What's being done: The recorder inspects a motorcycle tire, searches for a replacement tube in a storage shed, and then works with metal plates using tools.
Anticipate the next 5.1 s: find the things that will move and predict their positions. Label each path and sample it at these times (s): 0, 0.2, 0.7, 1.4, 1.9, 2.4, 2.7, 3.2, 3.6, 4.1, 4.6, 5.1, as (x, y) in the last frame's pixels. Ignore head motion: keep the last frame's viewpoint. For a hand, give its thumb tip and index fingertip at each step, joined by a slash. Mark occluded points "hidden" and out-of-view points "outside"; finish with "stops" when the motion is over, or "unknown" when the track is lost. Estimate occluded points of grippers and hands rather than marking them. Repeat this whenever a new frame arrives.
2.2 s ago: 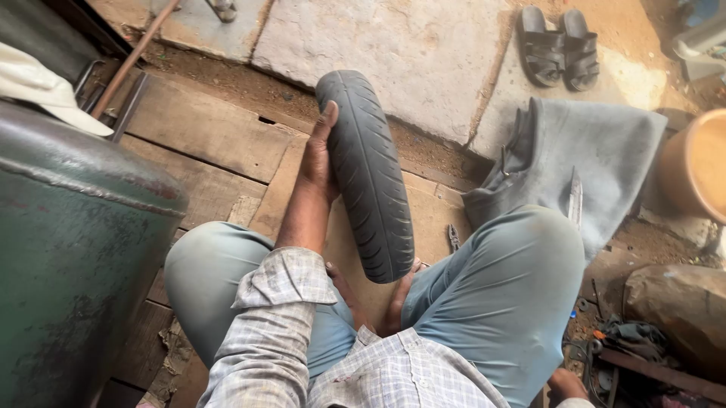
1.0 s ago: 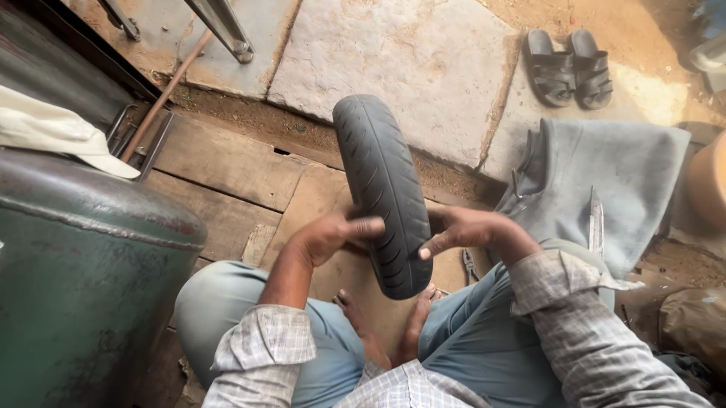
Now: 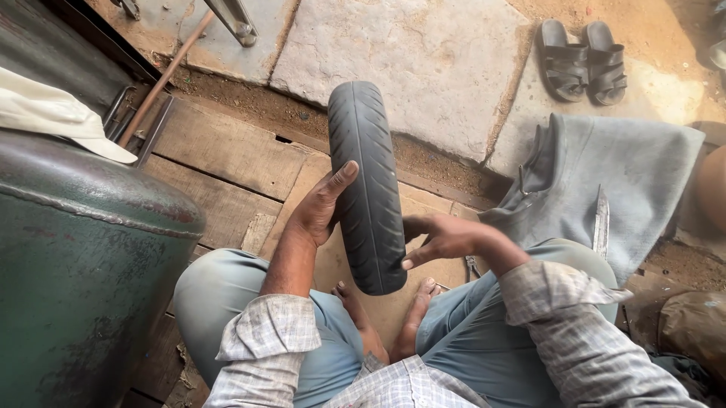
black motorcycle tire: (366, 187) (366, 186) (382, 194) (383, 196) (384, 198) (390, 224) (381, 196) (382, 194) (387, 223) (387, 208) (385, 213) (385, 191)
left hand: (351, 167)/(366, 164) (349, 163)/(366, 160) (360, 163)/(378, 161) (384, 182)/(361, 155) (373, 182)/(375, 165) (360, 174)/(377, 176) (359, 171)/(368, 169) (360, 174)/(375, 166) (365, 184)/(382, 180) (370, 191)/(381, 172) (346, 164)/(375, 160) (364, 173)/(375, 172)
right hand: (405, 269)/(388, 229) (398, 272)/(389, 235) (410, 205)/(401, 189) (410, 208)/(402, 190) (408, 253)/(394, 218) (417, 213)/(402, 194) (411, 230)/(397, 195) (409, 221)/(403, 199) (414, 225)/(402, 211) (410, 235)/(400, 215) (420, 200)/(402, 205) (417, 200)/(412, 193)

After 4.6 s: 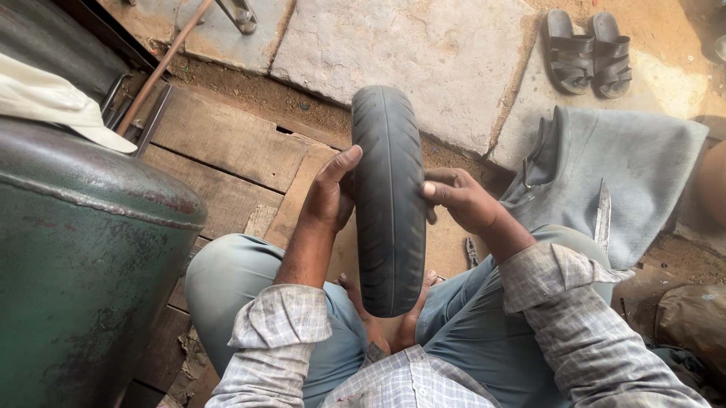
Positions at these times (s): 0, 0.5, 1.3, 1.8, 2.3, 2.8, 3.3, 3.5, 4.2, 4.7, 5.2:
black motorcycle tire: (389, 201) (389, 179) (387, 203) (400, 212) (398, 213) (398, 210) (402, 192) (404, 192) (400, 185) (406, 189) (401, 199)
left hand: (351, 149)/(379, 147) (369, 159)/(379, 159) (368, 158)/(382, 164) (384, 176)/(386, 176) (382, 177)/(385, 180) (379, 169)/(388, 176) (381, 168)/(392, 187) (385, 172)/(393, 192) (370, 159)/(386, 174) (387, 172)/(399, 185) (373, 159)/(389, 170)
right hand: (425, 187)/(406, 194) (421, 188)/(415, 181) (423, 182)/(408, 193) (432, 172)/(424, 196) (437, 178)/(428, 203) (435, 174)/(423, 198) (433, 185)/(418, 189) (434, 179)/(416, 187) (433, 174)/(417, 185) (439, 161)/(419, 189) (435, 166)/(414, 175)

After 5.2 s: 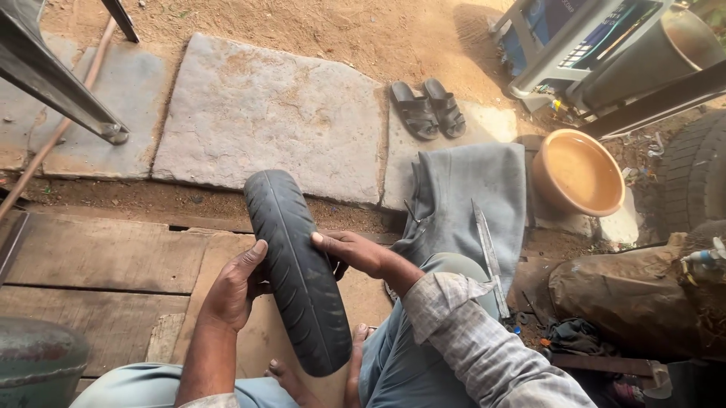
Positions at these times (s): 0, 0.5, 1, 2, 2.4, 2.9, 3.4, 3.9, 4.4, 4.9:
black motorcycle tire: (297, 272) (300, 261) (302, 276) (296, 263) (298, 257) (301, 265) (299, 275) (293, 264) (293, 262) (301, 285)
left hand: (259, 244)/(280, 248) (264, 244)/(292, 254) (260, 245)/(286, 256) (251, 239)/(273, 240) (256, 240)/(276, 241) (255, 240)/(282, 243) (253, 243)/(279, 251) (254, 245)/(278, 250) (254, 244)/(278, 257) (254, 244)/(273, 263)
right hand: (317, 235)/(307, 245) (325, 229)/(320, 256) (326, 223)/(311, 254) (327, 225)/(313, 253) (329, 224)/(312, 247) (329, 220)/(317, 252) (323, 226)/(309, 242) (323, 232)/(317, 257) (324, 235)/(319, 263) (325, 227)/(313, 258)

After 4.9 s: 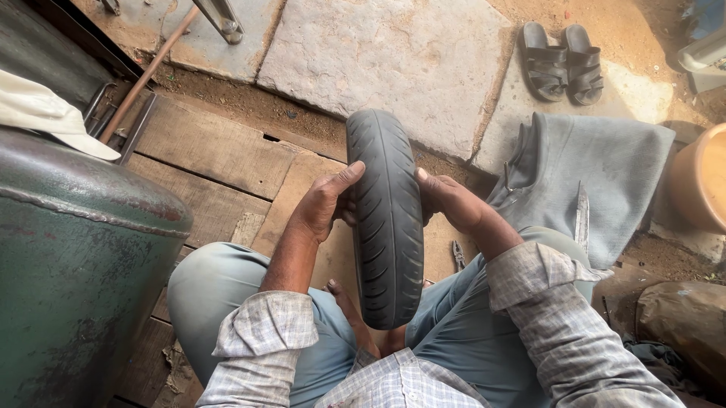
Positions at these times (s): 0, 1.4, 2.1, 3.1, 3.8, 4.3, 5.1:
black motorcycle tire: (387, 219) (382, 197) (384, 198) (385, 208) (385, 198) (388, 194) (384, 207)
right hand: (425, 168)/(400, 197) (415, 185)/(405, 207) (421, 172)/(403, 188) (423, 173)/(405, 204) (422, 175)/(402, 195) (426, 169)/(407, 196) (420, 179)/(408, 202)

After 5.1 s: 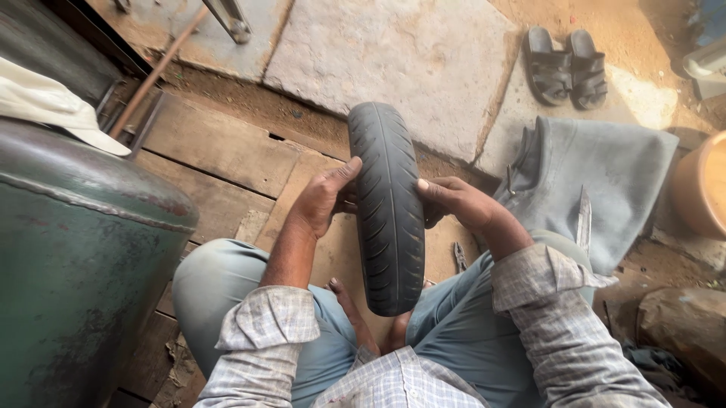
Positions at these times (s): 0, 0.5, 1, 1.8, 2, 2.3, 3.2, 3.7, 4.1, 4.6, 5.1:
left hand: (353, 161)/(369, 179) (361, 164)/(375, 183) (364, 171)/(375, 192) (360, 165)/(374, 184) (358, 167)/(374, 187) (358, 168)/(376, 188) (350, 166)/(364, 178) (350, 166)/(361, 186) (353, 168)/(372, 181) (359, 164)/(371, 190) (364, 168)/(374, 195)

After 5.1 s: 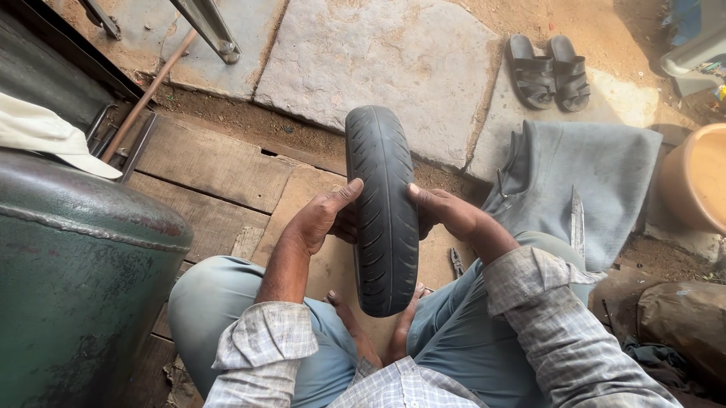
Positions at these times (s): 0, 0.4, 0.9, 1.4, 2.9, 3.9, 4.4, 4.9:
black motorcycle tire: (383, 211) (389, 234) (387, 220) (387, 206) (331, 191) (359, 183) (344, 175) (350, 178)
left hand: (356, 181)/(368, 207) (354, 180)/(366, 209) (347, 175)/(362, 195) (351, 177)/(367, 197) (309, 199)/(264, 135) (358, 186)/(325, 120) (320, 160)/(283, 108) (331, 162)/(292, 110)
right hand: (417, 184)/(401, 215) (422, 181)/(401, 208) (422, 177)/(400, 203) (418, 185)/(401, 200) (406, 222)/(415, 204) (425, 215)/(435, 198) (423, 213)/(437, 193) (423, 212)/(437, 192)

